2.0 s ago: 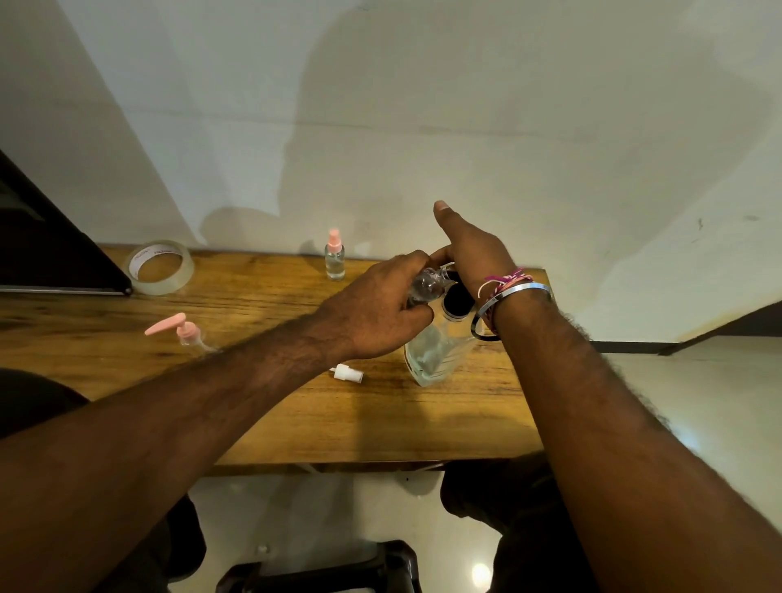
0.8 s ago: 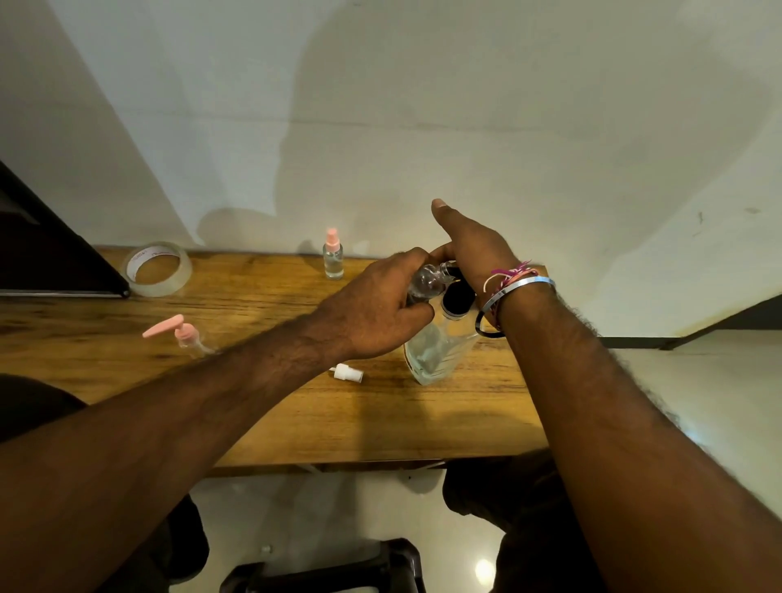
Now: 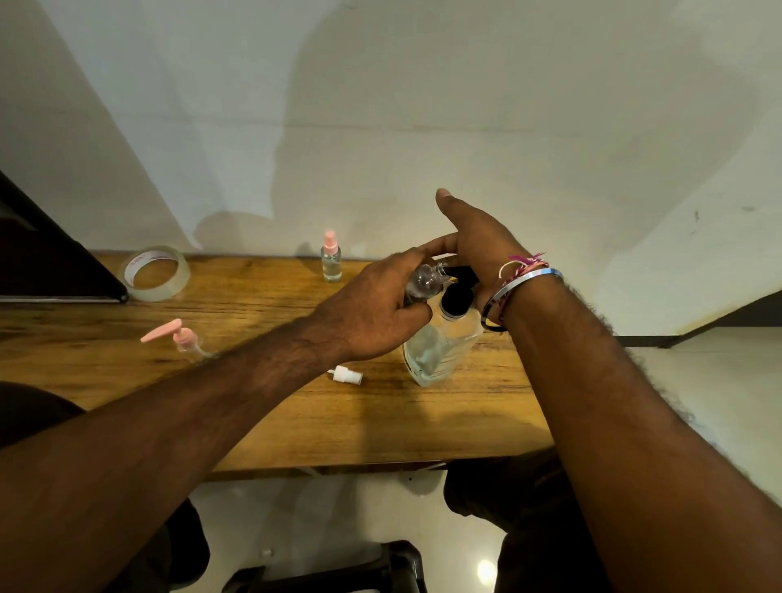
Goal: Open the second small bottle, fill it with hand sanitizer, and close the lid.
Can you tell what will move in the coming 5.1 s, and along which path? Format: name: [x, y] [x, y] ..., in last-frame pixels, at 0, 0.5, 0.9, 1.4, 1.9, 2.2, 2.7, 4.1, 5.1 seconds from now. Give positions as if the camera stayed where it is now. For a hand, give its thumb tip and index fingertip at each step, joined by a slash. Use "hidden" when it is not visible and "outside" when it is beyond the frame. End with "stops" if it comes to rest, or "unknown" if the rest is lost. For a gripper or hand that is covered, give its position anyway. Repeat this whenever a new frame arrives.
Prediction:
left hand: [429, 306]/[446, 249] [424, 306]/[435, 279] [422, 310]/[432, 281] [425, 306]/[437, 272] [425, 308]/[432, 283] [423, 310]/[431, 284] [425, 307]/[438, 281] [420, 309]/[434, 282] [421, 313]/[428, 287]
right hand: [437, 190]/[419, 237] [431, 200]/[420, 256] [434, 206]/[420, 261] [430, 194]/[416, 243] [428, 202]/[417, 256] [429, 208]/[417, 249] [428, 200]/[423, 233] [436, 190]/[420, 229] [435, 200]/[417, 262]

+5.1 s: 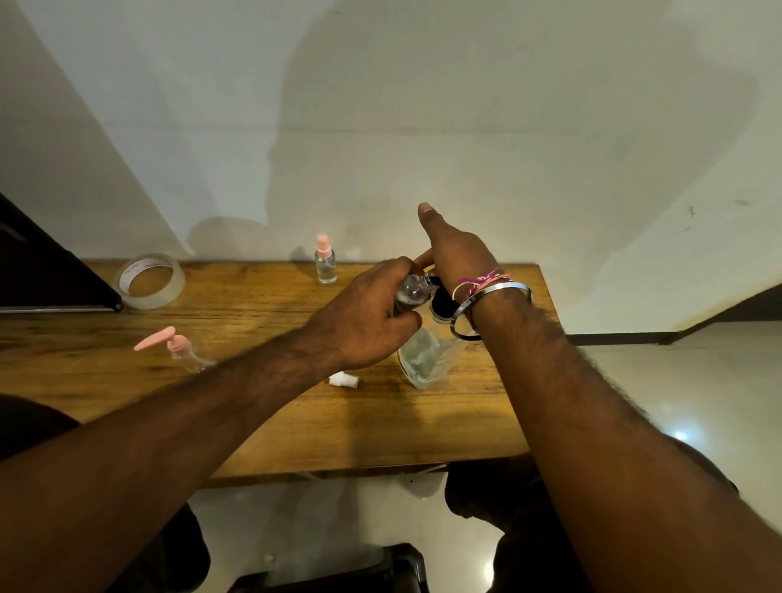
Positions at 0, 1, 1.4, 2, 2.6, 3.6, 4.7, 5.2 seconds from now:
right hand: [427, 202]/[411, 265] [426, 198]/[409, 263] [427, 196]/[409, 256] [421, 196]/[409, 254] [426, 192]/[408, 252] [426, 199]/[408, 263] [424, 214]/[408, 257] [426, 229]/[412, 255]

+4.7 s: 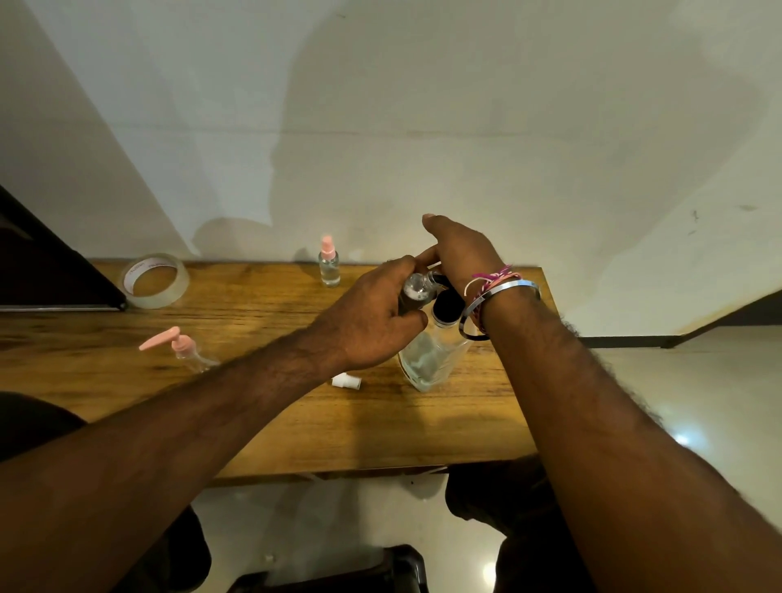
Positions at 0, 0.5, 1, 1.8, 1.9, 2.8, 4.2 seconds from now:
small clear spray bottle: [415, 293] [414, 293] [415, 291] [417, 290] [416, 289] [413, 295] [357, 384]
left hand: [421, 314]/[428, 291] [422, 315]/[432, 284] [421, 312]/[436, 274] [421, 313]/[431, 279] [419, 311]/[431, 270] [420, 316]/[426, 283] [386, 399]/[377, 373]
right hand: [427, 217]/[411, 259] [429, 232]/[415, 257] [417, 224]/[410, 253] [425, 219]/[414, 261] [420, 217]/[411, 254] [425, 221]/[415, 263] [470, 372]/[466, 374]

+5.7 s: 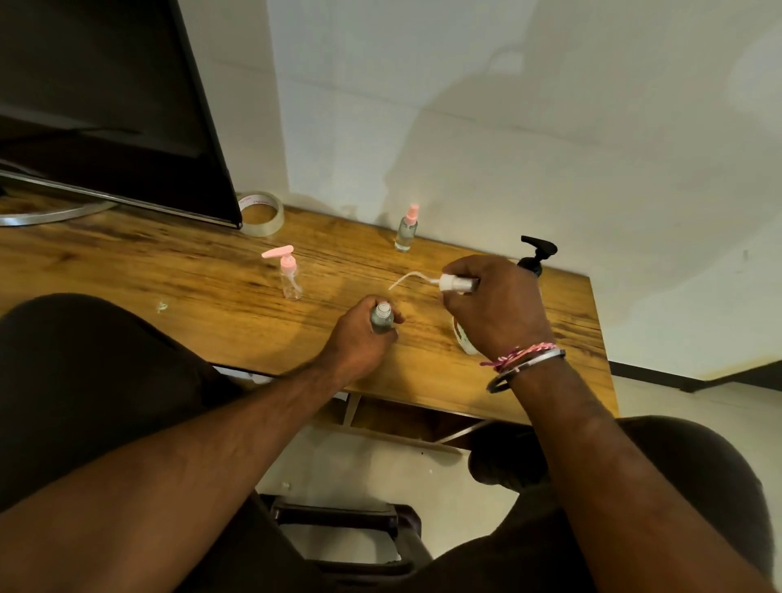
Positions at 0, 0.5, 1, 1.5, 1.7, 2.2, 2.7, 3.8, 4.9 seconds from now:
small clear spray bottle: [381, 319] [387, 316] [391, 317] stops
white spray cap with tube: [455, 284] [458, 279] [443, 289] [423, 297] [417, 300] [410, 305] [413, 308] [409, 301] [408, 301]
left hand: [397, 331]/[398, 313] [400, 328]/[403, 311] [405, 331]/[409, 314] [406, 331]/[409, 310] [407, 333]/[411, 311] [411, 334]/[414, 301] [413, 336]/[419, 309] [408, 333]/[417, 301] [413, 329]/[415, 304]
right hand: [447, 292]/[444, 274] [450, 290]/[442, 268] [438, 298]/[427, 279] [417, 308]/[410, 290] [415, 309]/[407, 294] [406, 312]/[394, 304] [406, 316]/[404, 307] [407, 310]/[397, 301] [402, 321]/[400, 298]

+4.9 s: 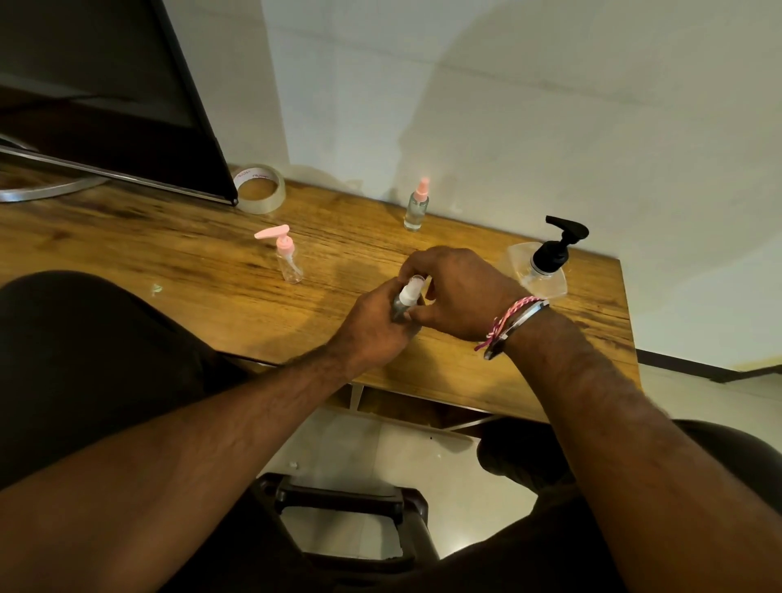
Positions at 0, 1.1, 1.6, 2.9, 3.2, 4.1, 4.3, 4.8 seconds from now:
small clear spray bottle: [401, 309] [399, 308] [399, 306] [405, 304] [406, 289] [411, 285] [407, 285] [403, 282]
white spray cap with tube: [412, 290] [411, 290] [412, 286] [422, 272] [425, 258] [429, 252] [425, 252] [420, 254]
left hand: [420, 318]/[423, 290] [418, 318]/[420, 292] [426, 318]/[426, 293] [434, 331]/[434, 316] [435, 304]/[434, 295] [438, 309]/[439, 297] [435, 297]/[432, 293] [403, 294]/[392, 261]
right hand: [406, 311]/[404, 284] [405, 300]/[408, 290] [399, 294]/[411, 289] [397, 267]/[423, 293] [397, 252]/[419, 282] [397, 246]/[421, 279] [400, 245]/[420, 277] [385, 271]/[394, 261]

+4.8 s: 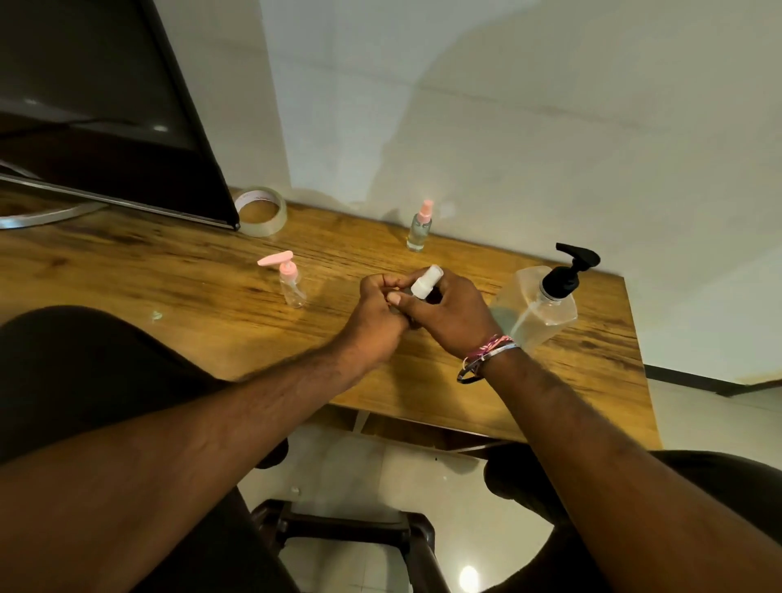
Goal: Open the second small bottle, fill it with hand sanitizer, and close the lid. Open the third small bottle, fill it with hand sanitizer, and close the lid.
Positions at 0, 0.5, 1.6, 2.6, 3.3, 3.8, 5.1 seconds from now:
small clear spray bottle: [409, 308] [372, 317] [370, 221] [359, 220] stops
white spray cap with tube: [426, 281] [393, 288] [373, 203] [361, 195] stops
small bottle with pink pump: [290, 279] [290, 279] [337, 216] [354, 256] [406, 297] [399, 298] [399, 271]
left hand: [408, 319]/[397, 286] [345, 313]/[336, 309] [346, 226]/[340, 215] [374, 274]/[363, 272] [408, 309]/[399, 305] [405, 321]/[395, 322] [416, 297]/[406, 299]
right hand: [391, 298]/[399, 286] [365, 309]/[377, 290] [361, 224]/[370, 212] [362, 256]/[370, 244] [398, 260]/[409, 295] [404, 276]/[411, 298] [387, 235]/[408, 272]

